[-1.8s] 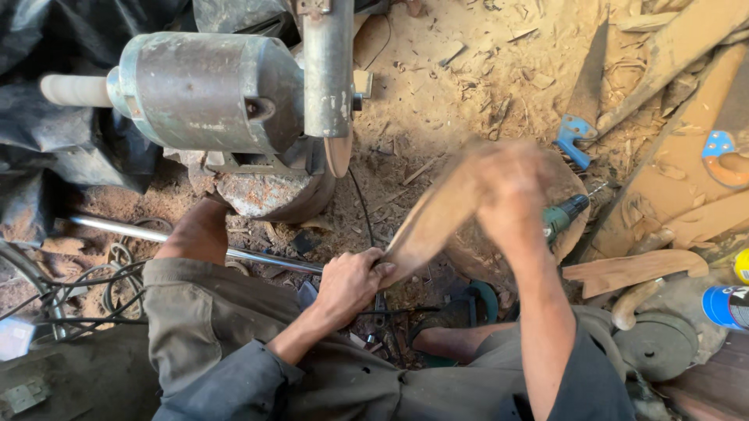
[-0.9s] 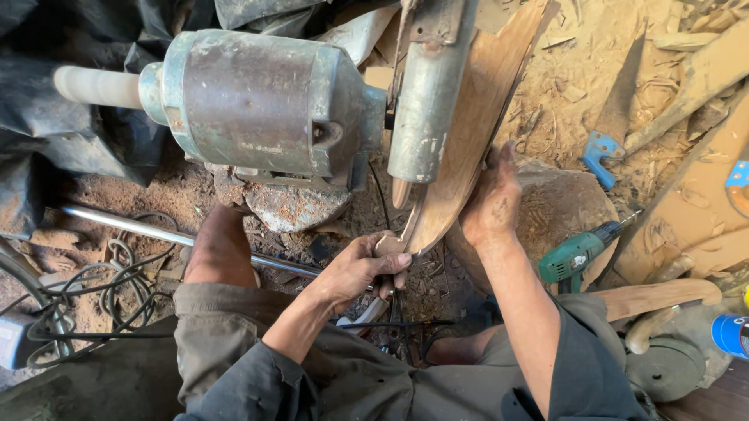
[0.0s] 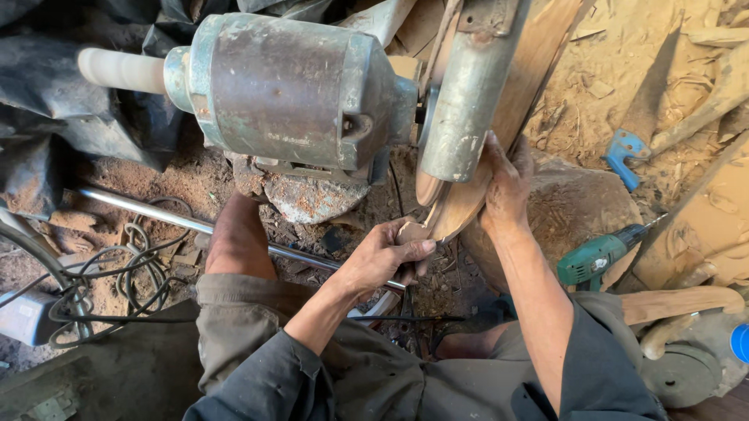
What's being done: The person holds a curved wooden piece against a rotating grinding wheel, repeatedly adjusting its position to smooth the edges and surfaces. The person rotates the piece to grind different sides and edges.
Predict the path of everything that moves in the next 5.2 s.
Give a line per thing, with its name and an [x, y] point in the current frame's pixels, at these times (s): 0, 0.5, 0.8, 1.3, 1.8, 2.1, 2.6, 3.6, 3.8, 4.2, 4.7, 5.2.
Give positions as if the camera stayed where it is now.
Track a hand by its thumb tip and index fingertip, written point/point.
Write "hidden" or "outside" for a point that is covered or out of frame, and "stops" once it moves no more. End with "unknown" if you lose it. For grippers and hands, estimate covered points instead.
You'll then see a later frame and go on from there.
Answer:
curved wooden piece: [506, 117] [455, 202] [452, 202] [447, 203] [446, 204] [450, 207] [447, 203] [483, 125] [480, 133] [476, 160] [497, 114] [494, 107]
left hand: [434, 244]/[425, 247] [434, 226]/[432, 229] [435, 221]/[431, 227] [433, 220]/[427, 228] [431, 223]/[427, 227] [431, 235]/[423, 243] [432, 225]/[426, 228] [424, 240]/[415, 246] [421, 246]/[412, 252] [417, 266]/[413, 268] [433, 225]/[428, 237] [430, 213]/[425, 224]
right hand: [493, 138]/[493, 122] [485, 121]/[484, 104] [484, 115]/[484, 99] [477, 115]/[475, 104] [475, 121]/[468, 108] [472, 132]/[468, 121] [469, 114]/[472, 96] [465, 139]/[474, 114] [463, 146]/[472, 124] [462, 160]/[471, 136] [482, 119]/[491, 91] [472, 98]/[474, 79]

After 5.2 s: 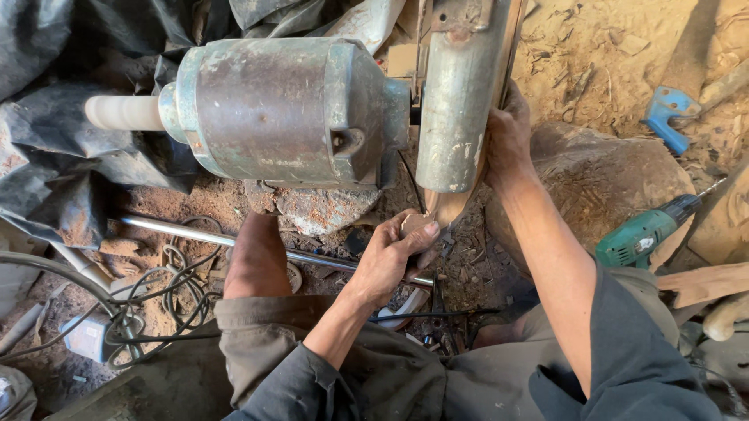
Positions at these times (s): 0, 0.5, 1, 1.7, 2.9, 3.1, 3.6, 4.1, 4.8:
curved wooden piece: [494, 103] [487, 122] [483, 139] [488, 135] [486, 147] [480, 167] [492, 130] [474, 169] [491, 205]
left hand: [435, 224]/[432, 235] [430, 244]/[425, 255] [429, 262]/[422, 272] [430, 269]/[425, 276] [426, 269]/[421, 277] [426, 283]/[418, 290] [428, 264]/[423, 272] [421, 283]/[420, 292] [435, 334]/[426, 322]
right hand: [471, 95]/[472, 73] [472, 124]/[486, 98] [470, 146]/[481, 118] [480, 146]/[499, 116] [471, 154]/[485, 124] [467, 168]/[492, 133] [475, 139]/[482, 103] [463, 164]/[495, 145] [514, 172]/[495, 173]

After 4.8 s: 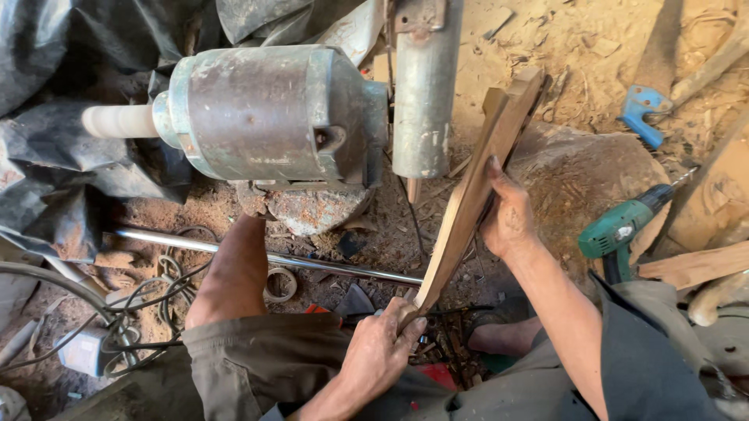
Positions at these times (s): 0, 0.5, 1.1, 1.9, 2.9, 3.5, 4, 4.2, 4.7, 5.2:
curved wooden piece: [470, 196] [456, 242] [455, 251] [458, 234] [455, 235] [458, 249] [453, 242] [455, 233] [456, 216] [455, 222]
left hand: [422, 322]/[413, 312] [457, 338]/[457, 350] [471, 348]/[472, 357] [467, 332]/[469, 339] [461, 332]/[462, 341] [480, 354]/[481, 367] [466, 344]/[462, 361] [461, 334]/[458, 346] [458, 313]/[454, 327] [457, 326]/[456, 337]
right hand: [491, 163]/[474, 166] [461, 196]/[461, 180] [446, 212]/[444, 196] [450, 194]/[452, 177] [453, 198]/[453, 178] [445, 213]/[445, 198] [444, 199]/[446, 183] [451, 189]/[453, 176] [463, 167]/[460, 152] [453, 178]/[456, 163]

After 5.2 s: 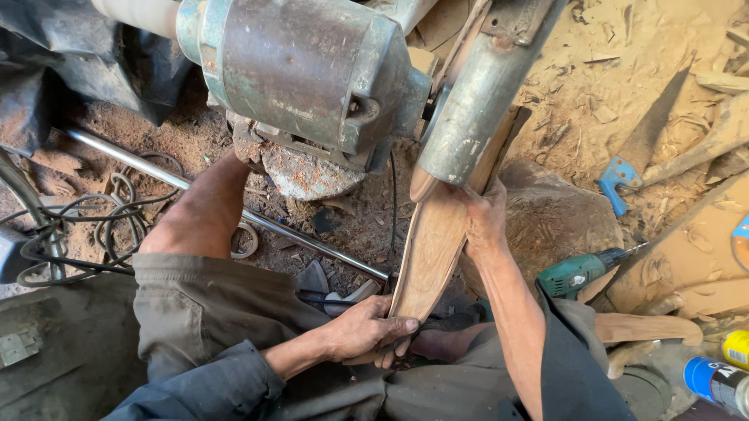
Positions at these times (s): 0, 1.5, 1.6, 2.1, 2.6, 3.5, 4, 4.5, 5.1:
curved wooden piece: [441, 225] [430, 245] [428, 249] [434, 250] [438, 220] [438, 221] [426, 246] [432, 240] [430, 236]
left hand: [416, 322]/[411, 333] [411, 342]/[405, 352] [409, 349]/[404, 358] [395, 349]/[384, 364] [412, 315]/[408, 328] [413, 315]/[411, 326] [404, 347]/[403, 357] [404, 340]/[399, 351] [402, 336]/[399, 350]
right hand: [451, 182]/[456, 170] [436, 203]/[442, 187] [431, 207]/[436, 195] [459, 209]/[456, 199] [455, 171]/[471, 163] [453, 175]/[469, 153] [436, 199]/[439, 186] [444, 201]/[448, 192] [445, 196]/[448, 188]

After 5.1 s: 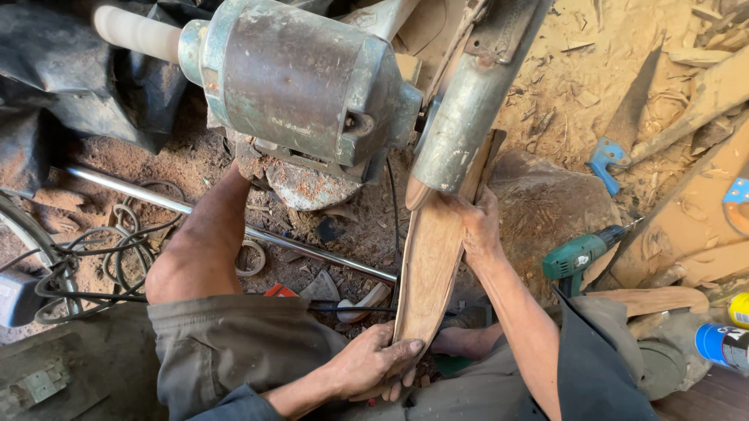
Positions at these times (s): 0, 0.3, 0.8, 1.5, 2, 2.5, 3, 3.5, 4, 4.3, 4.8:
curved wooden piece: [435, 241] [441, 229] [445, 217] [437, 237] [435, 253] [446, 234] [465, 226] [489, 224] [488, 231] [488, 223] [497, 204]
left hand: [419, 343]/[416, 356] [420, 326]/[415, 344] [425, 308]/[419, 329] [420, 334]/[417, 349] [419, 351]/[419, 361] [428, 329]/[424, 348] [406, 299]/[400, 293] [413, 308]/[401, 291] [423, 294]/[428, 279] [423, 285]/[433, 285] [411, 301]/[423, 294]
right hand: [446, 200]/[448, 192] [457, 184]/[458, 170] [463, 169]/[460, 153] [454, 193]/[455, 176] [444, 204]/[447, 201] [462, 185]/[457, 174] [500, 195]/[493, 177] [541, 203]/[506, 184] [561, 206]/[504, 188] [516, 208]/[503, 180] [511, 205]/[513, 179]

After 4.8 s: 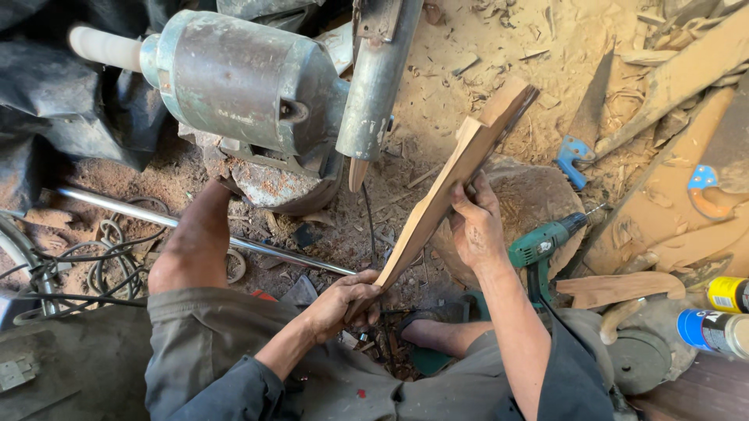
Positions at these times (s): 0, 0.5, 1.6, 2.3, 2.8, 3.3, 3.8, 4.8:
curved wooden piece: [447, 189] [428, 224] [415, 234] [444, 185] [457, 132] [443, 94] [434, 151] [436, 151]
left hand: [374, 288]/[389, 283] [396, 299]/[380, 252] [352, 243]/[389, 254] [363, 233]/[404, 248] [408, 235]/[420, 254] [404, 197]/[409, 222] [398, 185]/[404, 215] [400, 183]/[409, 200]
right hand: [456, 186]/[458, 164] [435, 204]/[447, 210] [428, 243]/[430, 226] [439, 209]/[443, 188] [448, 162]/[453, 143] [430, 122]/[440, 99] [429, 112]/[433, 92] [430, 111]/[433, 91]

